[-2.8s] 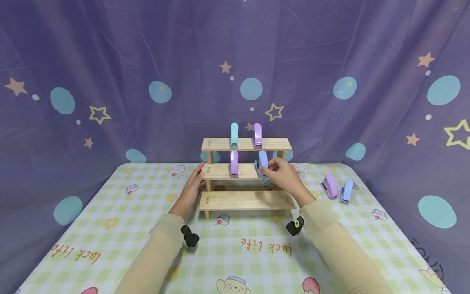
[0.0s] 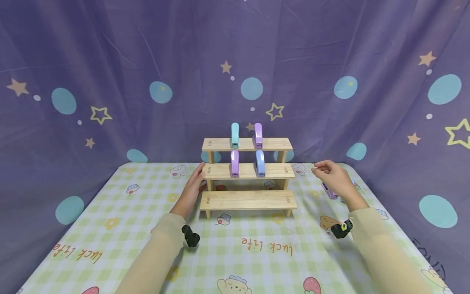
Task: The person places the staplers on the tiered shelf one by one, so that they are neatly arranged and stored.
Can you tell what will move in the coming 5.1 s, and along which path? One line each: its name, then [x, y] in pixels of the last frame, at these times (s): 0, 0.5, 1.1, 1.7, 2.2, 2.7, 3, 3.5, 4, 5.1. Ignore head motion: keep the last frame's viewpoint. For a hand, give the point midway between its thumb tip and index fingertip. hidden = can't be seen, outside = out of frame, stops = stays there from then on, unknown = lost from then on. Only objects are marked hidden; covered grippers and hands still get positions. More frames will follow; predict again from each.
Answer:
purple stapler: [330, 190] [330, 190] [329, 186] [329, 187] [327, 187] [325, 187] [323, 187] [323, 185] [318, 186] [273, 194]
right hand: [308, 167] [323, 172] [327, 180] [326, 183] [324, 184] [322, 184] [320, 183] [319, 182] [313, 183] [269, 193]

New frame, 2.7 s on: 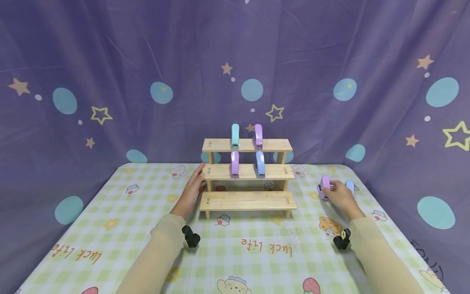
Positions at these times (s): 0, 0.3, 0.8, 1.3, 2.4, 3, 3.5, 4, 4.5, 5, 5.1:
purple stapler: [324, 188] [323, 188] [322, 186] [317, 187] [273, 194] [246, 196] [237, 194] stops
right hand: [321, 185] [319, 184] [318, 183] [312, 184] [269, 194] [241, 196] [232, 195] [230, 194] [230, 193] [232, 193] [234, 193]

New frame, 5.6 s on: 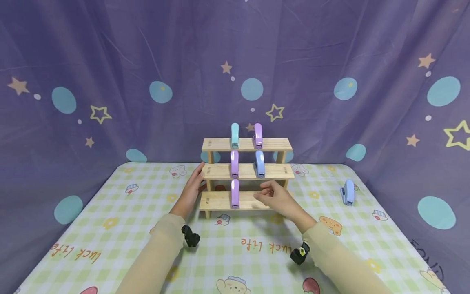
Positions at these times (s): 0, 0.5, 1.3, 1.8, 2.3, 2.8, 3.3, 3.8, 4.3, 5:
blue stapler: [349, 192] [349, 192] [348, 192] [348, 192] [349, 192] [348, 192] [348, 192] [345, 194] [339, 192] [315, 190]
right hand: [252, 191] [283, 188] [333, 186] [346, 189] [345, 191] [345, 191] [345, 191] [342, 193] [333, 191] [309, 190]

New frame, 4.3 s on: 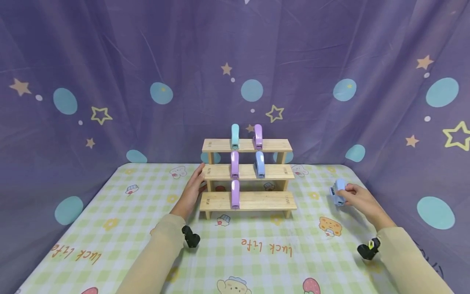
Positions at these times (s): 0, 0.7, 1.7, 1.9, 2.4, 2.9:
blue stapler: [339, 192] [314, 191] [272, 195] [266, 196] [262, 196] [262, 195]
right hand: [333, 191] [309, 190] [268, 197] [263, 197] [258, 196] [257, 195]

